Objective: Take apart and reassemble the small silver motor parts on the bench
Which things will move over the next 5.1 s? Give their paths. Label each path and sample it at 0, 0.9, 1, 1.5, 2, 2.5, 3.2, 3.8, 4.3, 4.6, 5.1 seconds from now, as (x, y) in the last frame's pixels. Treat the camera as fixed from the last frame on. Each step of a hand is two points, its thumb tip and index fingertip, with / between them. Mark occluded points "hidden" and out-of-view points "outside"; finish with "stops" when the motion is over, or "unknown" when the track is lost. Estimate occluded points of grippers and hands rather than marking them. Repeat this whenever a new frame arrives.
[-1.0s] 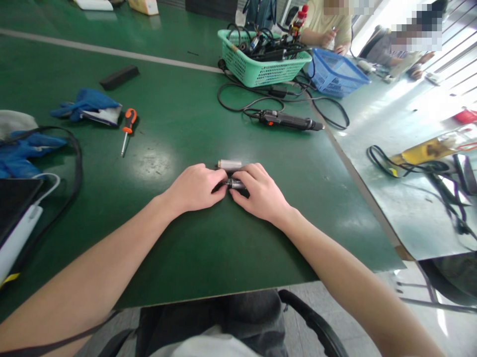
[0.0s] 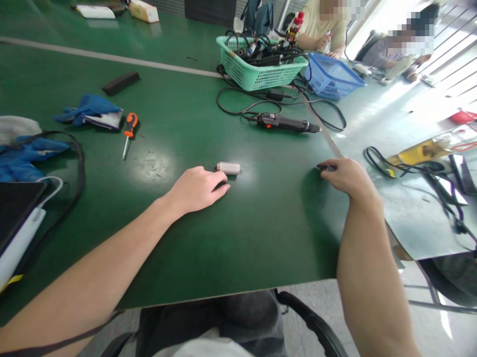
long silver cylindrical motor: (228, 168) (229, 169) (232, 175) (233, 178) stops
left hand: (227, 186)/(222, 186) (216, 177)/(218, 165) (219, 178)/(220, 169) (222, 180)/(222, 175) (222, 181)/(220, 175) stops
right hand: (323, 171)/(319, 167) (229, 176)/(227, 169) (232, 180)/(229, 173) (228, 185)/(225, 174) stops

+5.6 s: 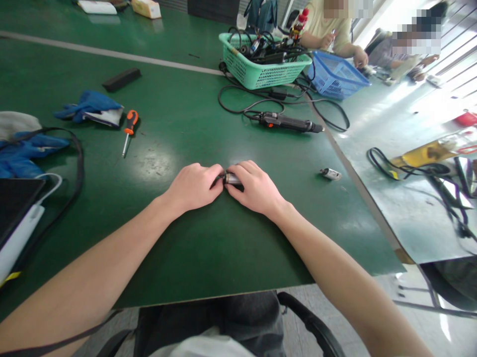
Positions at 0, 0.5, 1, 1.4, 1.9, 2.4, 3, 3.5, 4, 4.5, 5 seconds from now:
short silver motor with dark markings: (331, 174) (331, 174) (331, 174) (331, 174) (331, 174) (331, 174) hidden hidden (216, 182) (228, 181) (234, 192)
long silver cylindrical motor: (234, 178) (234, 179) (234, 178) (234, 178) (233, 179) (262, 157) (318, 163) (223, 167) (224, 167) (231, 168) (230, 167)
left hand: (220, 180)/(220, 178) (220, 179)/(220, 177) (220, 180)/(219, 179) (220, 181)/(220, 179) (222, 179)/(219, 179) (223, 179)/(220, 176) (221, 178)/(219, 177) (208, 169)/(214, 169) (206, 165)/(210, 160) (216, 173)/(224, 166) (216, 173)/(224, 164)
right hand: (229, 184)/(225, 176) (230, 184)/(226, 176) (230, 184)/(227, 176) (230, 184)/(226, 176) (229, 184)/(225, 176) (263, 159)/(252, 155) (320, 167)/(313, 161) (229, 171)/(217, 168) (228, 174)/(216, 159) (231, 184)/(225, 176) (233, 195)/(230, 188)

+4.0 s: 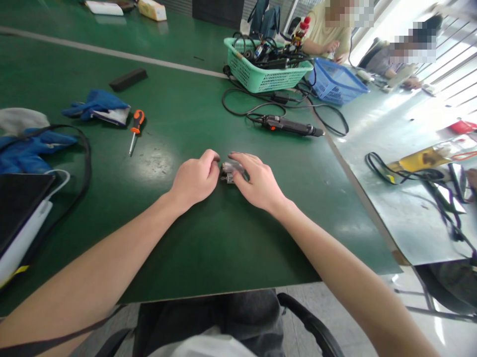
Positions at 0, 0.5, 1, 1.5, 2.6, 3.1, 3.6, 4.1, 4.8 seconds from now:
short silver motor with dark markings: (232, 178) (241, 178) (245, 189) stops
left hand: (214, 164)/(218, 160) (224, 172)/(231, 166) (224, 172)/(231, 164) (230, 191)/(227, 189) (231, 188)/(228, 187) stops
right hand: (236, 173)/(225, 159) (238, 183)/(232, 176) (240, 194)/(237, 187) (238, 192)/(235, 185) (238, 192)/(236, 185) (238, 192)/(236, 186) (239, 191)/(237, 186) stops

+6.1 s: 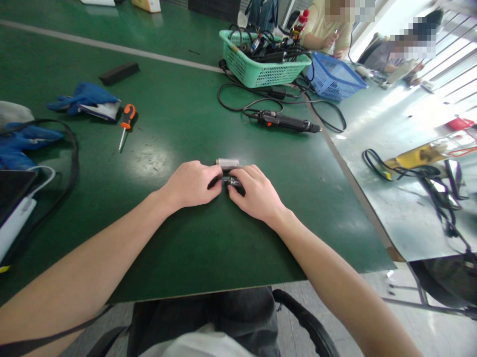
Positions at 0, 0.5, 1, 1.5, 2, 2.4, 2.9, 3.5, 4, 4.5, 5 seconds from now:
short silver motor with dark markings: (235, 181) (234, 181) (232, 184) (313, 170) (326, 162) stops
long silver cylindrical motor: (228, 162) (228, 162) (228, 162) (228, 162) (228, 162) (221, 167) (233, 182) stops
left hand: (219, 182)/(216, 182) (221, 183)/(218, 182) (225, 184)/(218, 181) (221, 184)/(215, 180) (216, 181)/(214, 181) (207, 172)/(210, 164) (220, 185)/(217, 182) stops
right hand: (232, 186)/(228, 179) (232, 186)/(228, 179) (233, 188)/(223, 182) (310, 172)/(304, 165) (307, 168)/(307, 150) (216, 173)/(213, 167) (230, 188)/(221, 175) stops

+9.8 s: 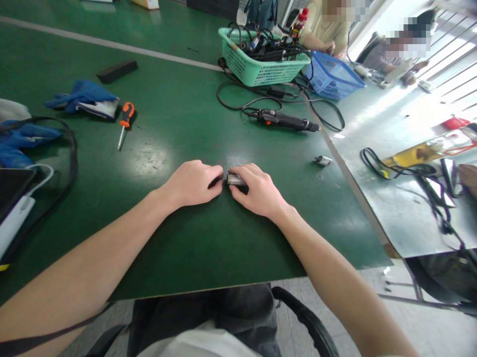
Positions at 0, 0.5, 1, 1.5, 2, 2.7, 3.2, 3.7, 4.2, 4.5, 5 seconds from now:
short silver motor with dark markings: (323, 160) (323, 160) (323, 160) hidden hidden hidden (221, 163) (228, 165) (234, 172) (232, 176) (234, 178)
long silver cylindrical motor: (237, 179) (237, 180) (268, 156) (289, 139) (317, 154) (272, 156) (225, 158) (229, 159) (233, 160) stops
left hand: (221, 183)/(215, 183) (222, 183)/(216, 183) (224, 180)/(216, 179) (224, 178)/(219, 177) (220, 176)/(217, 177) (204, 166)/(207, 163) (209, 166)/(211, 156) (212, 168)/(216, 156) (214, 171)/(226, 156) (213, 172)/(226, 157) (216, 177)/(225, 163)
right hand: (234, 187)/(227, 175) (234, 186)/(227, 175) (239, 186)/(221, 178) (291, 142)/(281, 136) (319, 158)/(312, 155) (218, 167)/(207, 155) (231, 175)/(227, 159) (232, 176)/(226, 165) (236, 181)/(231, 173) (232, 186)/(229, 175) (230, 185)/(227, 176)

